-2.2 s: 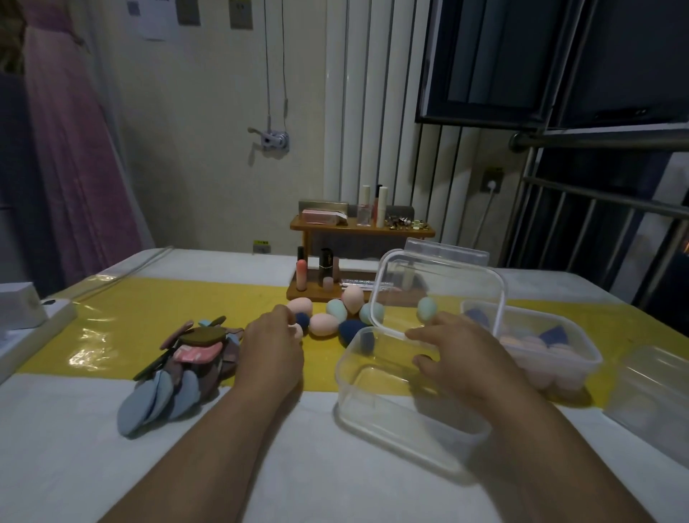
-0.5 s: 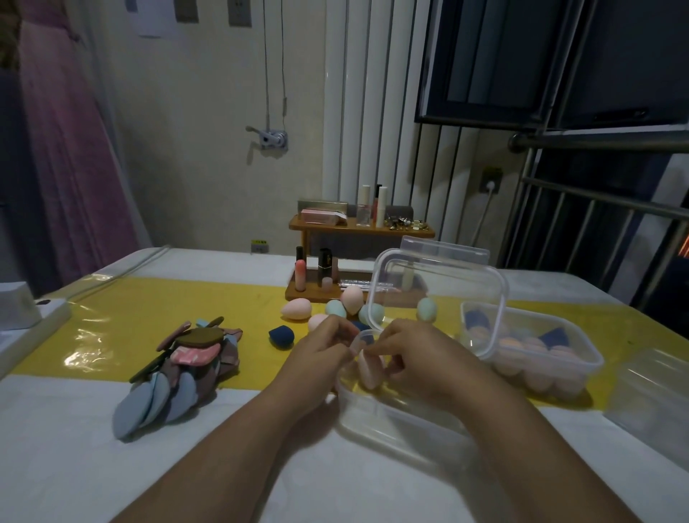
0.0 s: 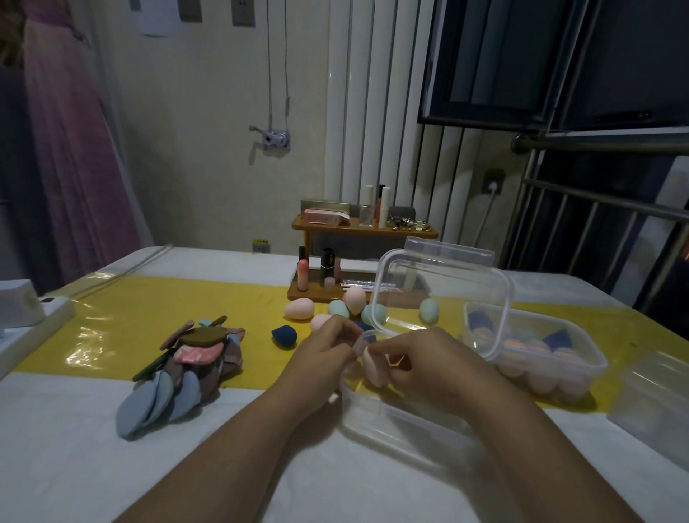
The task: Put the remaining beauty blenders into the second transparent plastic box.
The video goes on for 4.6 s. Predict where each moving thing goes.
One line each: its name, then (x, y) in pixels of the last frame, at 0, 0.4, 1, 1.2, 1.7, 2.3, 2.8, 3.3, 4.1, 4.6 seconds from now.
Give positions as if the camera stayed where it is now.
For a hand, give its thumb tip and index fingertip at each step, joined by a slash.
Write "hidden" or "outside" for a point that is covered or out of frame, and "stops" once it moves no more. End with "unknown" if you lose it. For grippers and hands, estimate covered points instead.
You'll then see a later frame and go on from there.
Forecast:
small navy beauty blender: (284, 336) (284, 336) (284, 336) (284, 336) (296, 338) (380, 340) (408, 363) (400, 375) stops
left hand: (361, 346)/(366, 338) (360, 349)/(366, 339) (358, 347)/(366, 339) (332, 327)/(343, 316) (289, 337)/(289, 323) (370, 337)/(363, 323) (365, 344)/(372, 343) (365, 343)/(372, 342) (369, 335)/(363, 324) (332, 331)/(345, 305)
right hand: (376, 366)/(362, 363) (385, 370)/(354, 341) (390, 337)/(387, 325) (400, 343)/(385, 332) (407, 343)/(388, 336) (383, 330)/(380, 312) (409, 354)/(414, 348) (404, 366)/(400, 362) (413, 345)/(407, 319) (414, 354)/(403, 322)

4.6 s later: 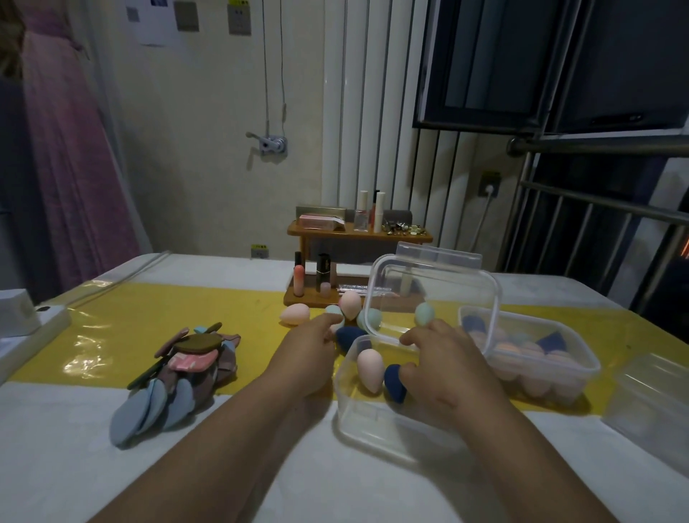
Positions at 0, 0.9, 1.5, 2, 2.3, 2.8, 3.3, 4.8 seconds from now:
large navy beauty blender: (350, 340) (356, 315) (414, 351) (430, 388) (424, 389) stops
pale pink beauty blender: (316, 332) (316, 332) (316, 332) (316, 332) (316, 332) (316, 332) (316, 332) (381, 341)
left hand: (328, 337)/(341, 311) (364, 322)/(352, 306) (352, 355)/(367, 346) (354, 352)/(371, 345) (358, 353)/(375, 342) (354, 351)/(369, 346) (354, 352)/(369, 345) (379, 351)/(365, 338)
right hand: (409, 359)/(398, 327) (402, 336)/(398, 313) (424, 344)/(420, 331) (434, 373)/(428, 356) (408, 373)/(417, 362) (419, 365)/(423, 360) (433, 363)/(425, 361) (378, 340)/(384, 323)

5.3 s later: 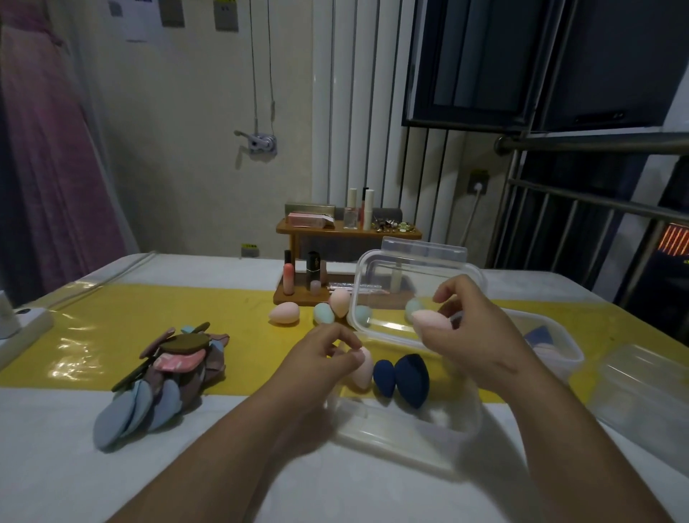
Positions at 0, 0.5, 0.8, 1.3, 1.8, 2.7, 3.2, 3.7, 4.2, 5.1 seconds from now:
pale pink beauty blender: (431, 322) (444, 347) (440, 371) (439, 386) (441, 385) hidden hidden hidden hidden hidden
pale pink beauty blender: (284, 313) (284, 313) (284, 313) (284, 313) (284, 313) (299, 309) (306, 307) (381, 335) (368, 379) (357, 386)
left hand: (362, 351)/(362, 348) (341, 361)/(358, 344) (340, 358)/(358, 343) (344, 359)/(361, 343) (341, 359)/(358, 345) (289, 334)/(288, 267) (311, 305)/(299, 295) (376, 344)/(368, 334) (342, 356)/(358, 343) (344, 354)/(362, 342)
right hand: (417, 322)/(428, 303) (430, 348)/(425, 335) (441, 365)/(433, 351) (430, 389)/(436, 358) (446, 352)/(433, 352) (410, 351)/(379, 323) (409, 345)/(382, 320) (375, 320)/(380, 312) (360, 377)/(364, 362) (371, 388)/(361, 389)

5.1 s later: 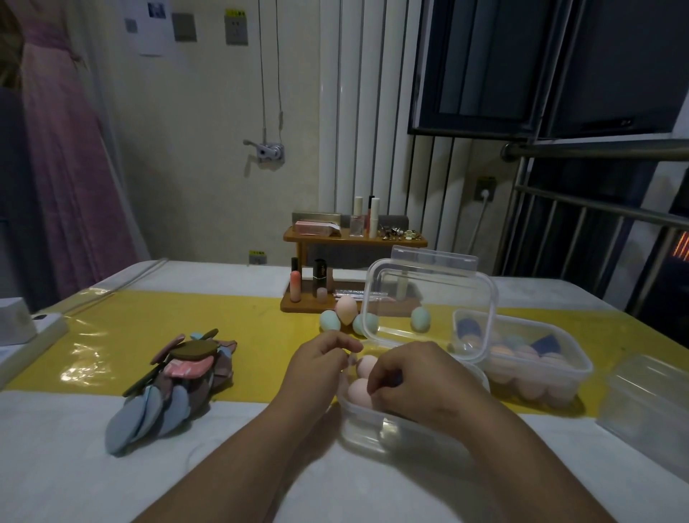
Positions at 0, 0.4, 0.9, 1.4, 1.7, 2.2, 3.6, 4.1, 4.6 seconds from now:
mint green beauty blender: (329, 321) (329, 321) (328, 324) (323, 331) (319, 335) (374, 330) (396, 397) (397, 399) (399, 403)
left hand: (349, 361)/(366, 349) (349, 364)/(364, 350) (321, 342)/(324, 316) (331, 336)/(335, 322) (314, 338)/(317, 337) (361, 340)/(350, 336) (354, 363)/(369, 360) stops
right hand: (375, 395)/(365, 396) (390, 357)/(378, 350) (409, 363)/(388, 341) (412, 355)/(389, 338) (411, 358)/(390, 338) (384, 327)/(382, 319) (393, 394)/(397, 380) (399, 385)/(398, 385) (399, 381)/(396, 383)

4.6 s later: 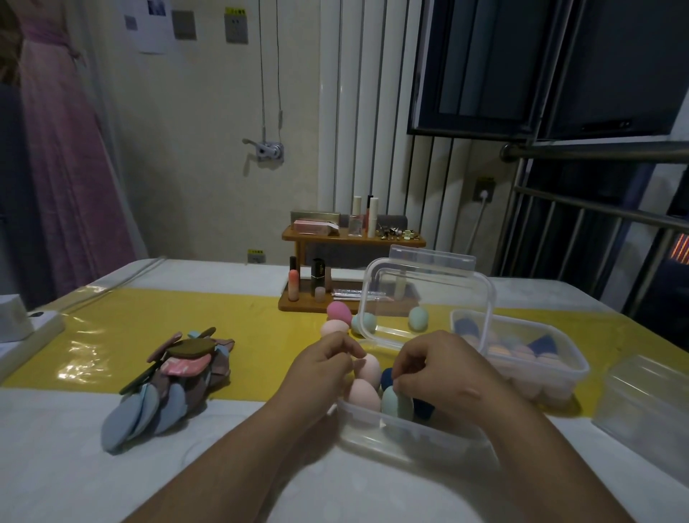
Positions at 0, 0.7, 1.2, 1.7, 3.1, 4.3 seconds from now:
clear plastic box with hinged lid: (410, 399) (410, 398) (410, 398) (410, 398) (412, 400) (388, 390)
pale pink beauty blender: (335, 329) (339, 332) (346, 330) (355, 327) (428, 392) (404, 396)
left hand: (347, 363)/(363, 362) (331, 339)/(340, 324) (328, 327)/(337, 320) (340, 326)/(350, 325) (353, 364)/(372, 348) (327, 356)/(346, 349)
right hand: (396, 380)/(393, 382) (417, 355)/(391, 335) (417, 354)/(390, 335) (412, 345)/(393, 331) (424, 378)/(428, 377) (408, 396)/(409, 385)

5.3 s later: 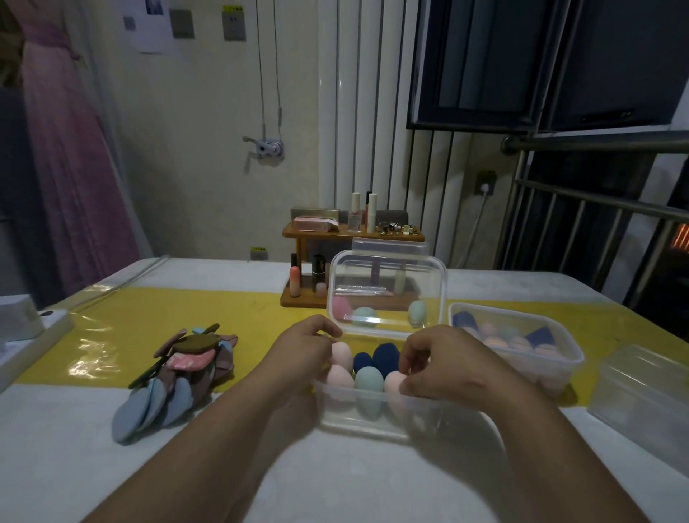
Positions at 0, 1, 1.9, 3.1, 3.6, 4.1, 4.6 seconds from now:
clear plastic box with hinged lid: (381, 381) (311, 360) (303, 356) stops
pale pink beauty blender: (396, 387) (326, 364) stops
mint green beauty blender: (363, 317) (363, 317) (379, 312) hidden hidden (351, 367) (349, 355)
left hand: (323, 350)/(342, 339) (260, 334)/(268, 303) (253, 330)/(259, 304) (254, 334)/(263, 305) (254, 338)/(264, 306) (253, 337)/(262, 308) (259, 330)/(267, 307)
right hand: (400, 384)/(402, 375) (389, 346)/(376, 321) (377, 306)/(381, 303) (339, 349)/(334, 342) (329, 354)/(328, 344) (330, 350)/(337, 338) (359, 306)/(347, 307)

